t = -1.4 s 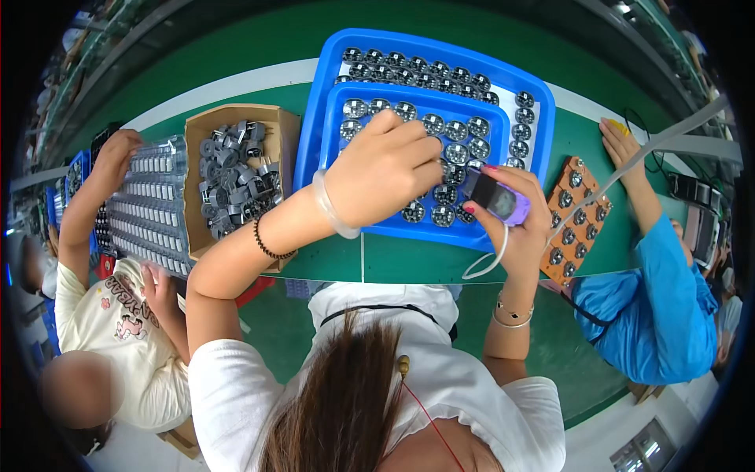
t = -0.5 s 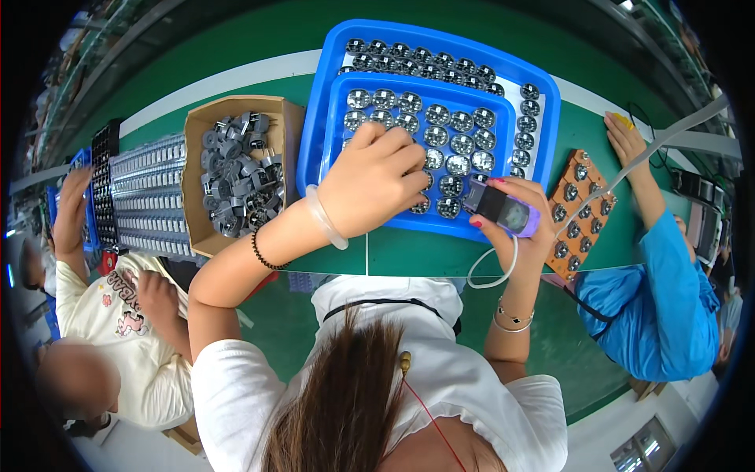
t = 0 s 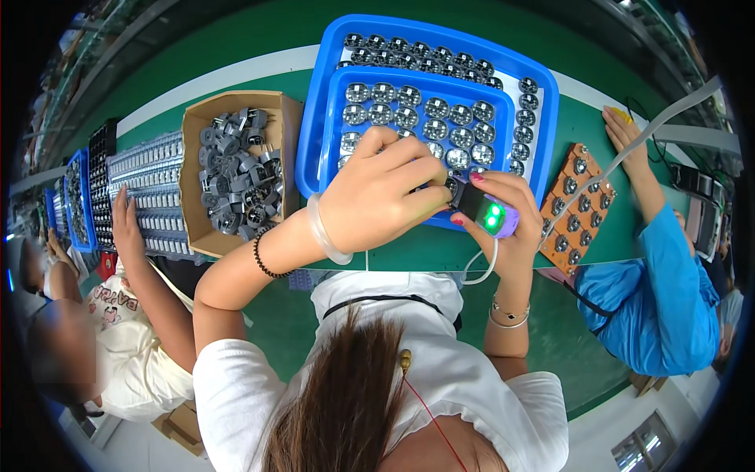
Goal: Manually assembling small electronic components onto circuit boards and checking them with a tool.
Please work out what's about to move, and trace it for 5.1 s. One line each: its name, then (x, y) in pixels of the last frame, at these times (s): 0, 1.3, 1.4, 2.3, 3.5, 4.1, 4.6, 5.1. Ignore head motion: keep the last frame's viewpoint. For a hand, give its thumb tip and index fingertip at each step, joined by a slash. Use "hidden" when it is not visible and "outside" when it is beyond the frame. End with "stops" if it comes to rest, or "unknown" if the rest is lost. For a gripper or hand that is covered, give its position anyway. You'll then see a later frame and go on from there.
purple and black corded tester: (486, 210) (480, 231) (499, 224) (460, 227) (474, 193) (489, 178) (486, 170) (506, 160)
round metallic component: hidden hidden hidden hidden hidden (405, 141) (428, 154) hidden
left hand: (429, 207)/(441, 196) (421, 225)/(424, 219) (418, 220)/(418, 213) (405, 221)/(406, 215) (409, 195)/(409, 188) (394, 153)/(394, 144) (416, 174)/(420, 165) (410, 143)/(412, 124)
right hand: (450, 218)/(475, 180) (445, 239)/(471, 200) (456, 238)/(489, 199) (424, 235)/(446, 197) (437, 206)/(463, 165) (452, 194)/(479, 151) (443, 192)/(467, 149) (466, 173)/(497, 136)

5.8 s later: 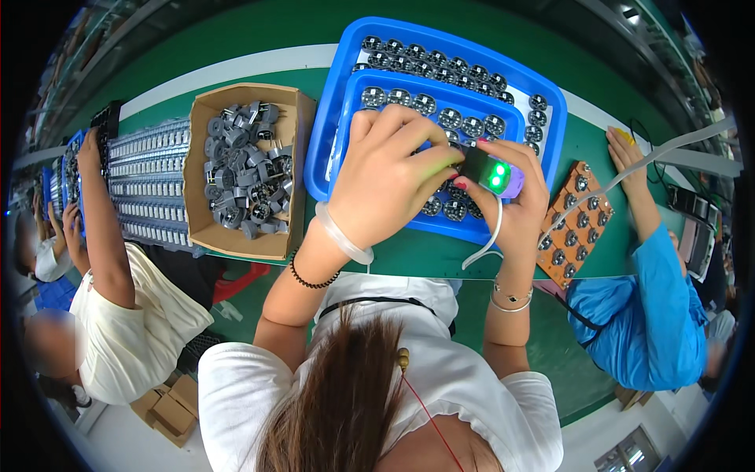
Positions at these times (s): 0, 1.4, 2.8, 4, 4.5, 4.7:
purple and black corded tester: (491, 172) (508, 183) (550, 168) (476, 150) (505, 147) (498, 145)
round metallic component: hidden hidden hidden (436, 136) (405, 98) (409, 96)
left hand: (444, 173)/(450, 165) (465, 147)/(467, 141) (439, 131)/(440, 125) (417, 145)/(421, 136) (401, 104)/(402, 98) (400, 101)/(403, 98)
right hand: (457, 183)/(481, 144) (490, 160)/(507, 165) (530, 173)/(554, 147) (455, 165)/(470, 123) (480, 162)/(506, 125) (473, 162)/(498, 124)

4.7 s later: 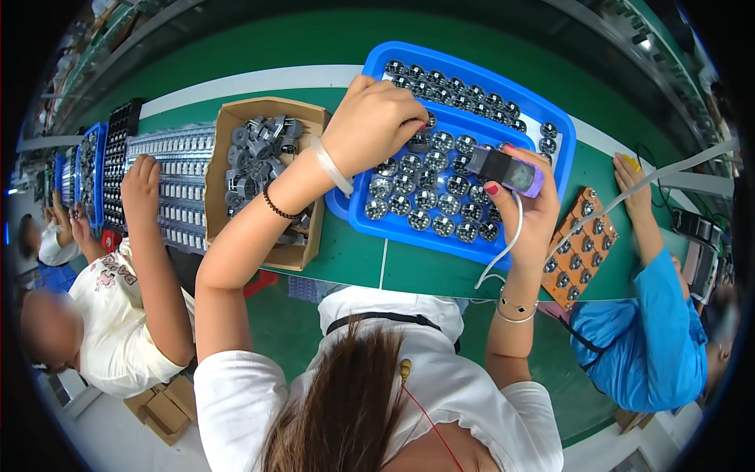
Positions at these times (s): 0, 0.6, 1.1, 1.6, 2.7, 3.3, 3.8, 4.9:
purple and black corded tester: (507, 171) (510, 175) (486, 176) (501, 172) (507, 184) (475, 190) (494, 192) (472, 211)
left hand: (417, 125)/(420, 122) (424, 132)/(420, 127) (439, 173)/(439, 164) (427, 167)/(430, 161) (416, 190)/(421, 188) (406, 179)/(412, 171) (406, 180)/(410, 175) (409, 206)/(414, 198)
right hand: (483, 187)/(508, 151) (483, 190)/(508, 154) (461, 194)/(481, 153) (473, 191)/(498, 152) (480, 201)/(505, 163) (452, 206)/(470, 167) (463, 207)/(489, 169) (447, 229)/(471, 189)

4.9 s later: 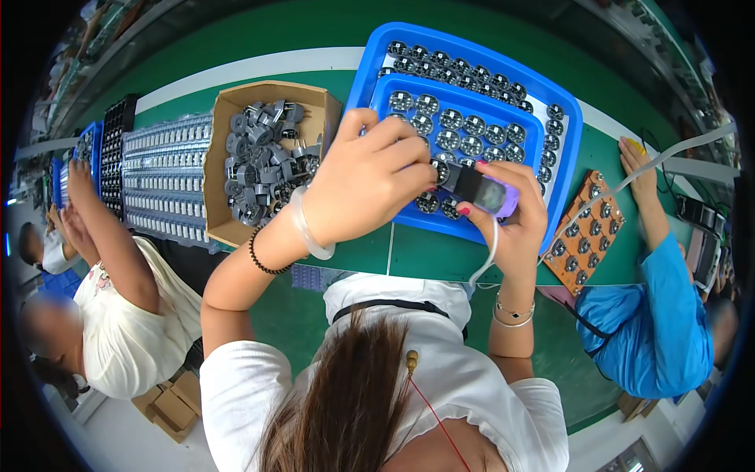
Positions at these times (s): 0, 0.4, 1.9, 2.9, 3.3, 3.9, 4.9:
purple and black corded tester: (483, 191) (503, 198) (451, 215) (482, 202) (454, 202) (489, 193) (459, 189)
round metallic component: (438, 172) (415, 168) hidden hidden hidden hidden hidden
round metallic component: hidden hidden hidden hidden (415, 183) (388, 168) hidden
left hand: (417, 187)/(422, 179) (404, 182)/(405, 174) (376, 209)/(380, 199) (381, 202)/(384, 189) (392, 195)/(398, 186) (382, 184)/(384, 172) (403, 190)/(410, 179)
right hand: (456, 210)/(481, 168) (472, 216)/(503, 174) (427, 234)/(443, 191) (451, 217)/(479, 176) (433, 221)/(450, 177) (458, 211)/(486, 168) (430, 207)/(452, 162)

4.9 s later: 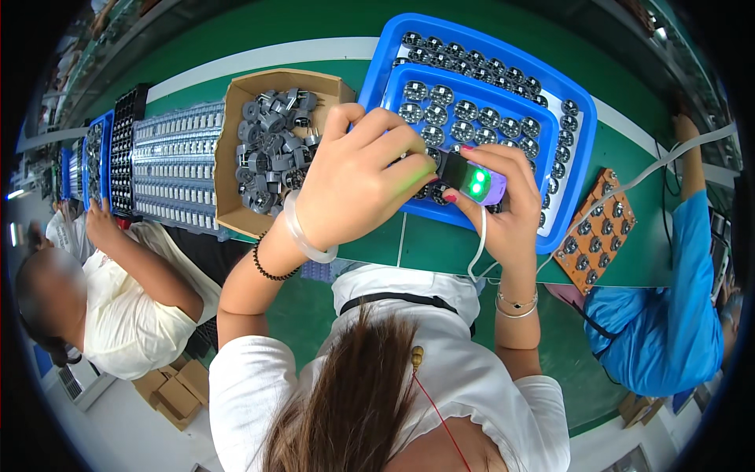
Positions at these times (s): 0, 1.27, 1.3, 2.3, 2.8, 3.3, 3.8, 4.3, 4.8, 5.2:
purple and black corded tester: (472, 179) (491, 169) (492, 171) (495, 145) (507, 143) (558, 204) (562, 179) (570, 43) (590, 36) (593, 261)
small blue plastic tray: (465, 144) (465, 144) (465, 144) (465, 144) (465, 144) (462, 150) (466, 138) outside (474, 4) (474, 4)
round metallic component: hidden hidden hidden (425, 90) (459, 116) hidden hidden hidden hidden hidden
left hand: (416, 179)/(423, 168) (429, 161)/(437, 151) (430, 163)/(438, 153) (412, 101)/(412, 92) (439, 123)/(438, 117) (404, 103)/(414, 80) (362, 105)/(371, 78) (347, 101)/(358, 73) (371, 92)/(387, 72) (524, 138)/(541, 120)
right hand: (443, 197)/(466, 153) (461, 184)/(488, 144) (461, 184)/(488, 144) (473, 164)/(495, 125) (486, 158)/(515, 126) (545, 198)/(554, 183) (539, 181)/(549, 163) (546, 32)/(551, 30) (573, 27)/(586, 29) (608, 246)/(636, 282)

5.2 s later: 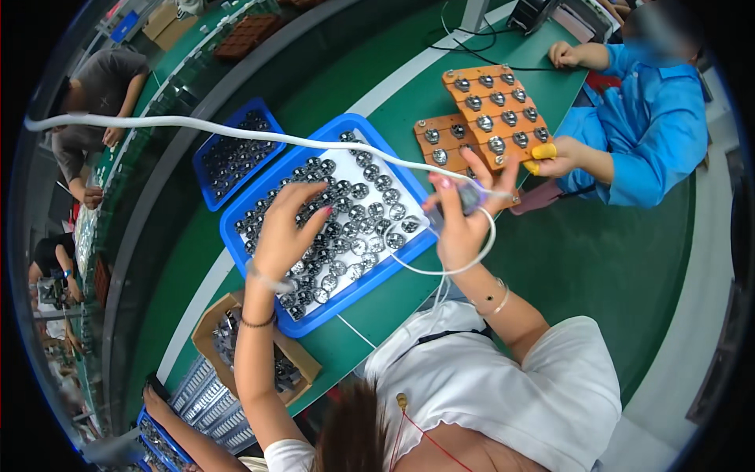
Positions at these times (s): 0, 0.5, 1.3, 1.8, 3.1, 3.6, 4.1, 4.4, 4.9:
purple and black corded tester: (455, 203) (496, 214) (521, 200) (476, 204) (458, 198) (461, 194) (452, 192) (472, 183) (474, 199)
orange fixture board with twelve components: (498, 114) (487, 124) (468, 144) (407, 221) (383, 229) stops
round metallic component: hidden (435, 230) (435, 230) (435, 230) (435, 230) (435, 230) (439, 227) (442, 225) (453, 225)
left hand: (327, 212)/(323, 188) (428, 79)/(423, 83) (388, 167)/(381, 128) (372, 288)/(355, 248) (434, 246)/(438, 234) (438, 243)/(439, 234) (447, 244)/(447, 241) (450, 241)/(444, 236) (459, 243)/(452, 232)
right hand: (446, 183)/(512, 156) (500, 190)/(503, 175) (508, 193)/(499, 173) (469, 211)/(447, 198) (460, 208)/(453, 173) (445, 211)/(440, 195) (438, 212)/(436, 194) (457, 189)/(447, 180) (486, 200)/(456, 185)

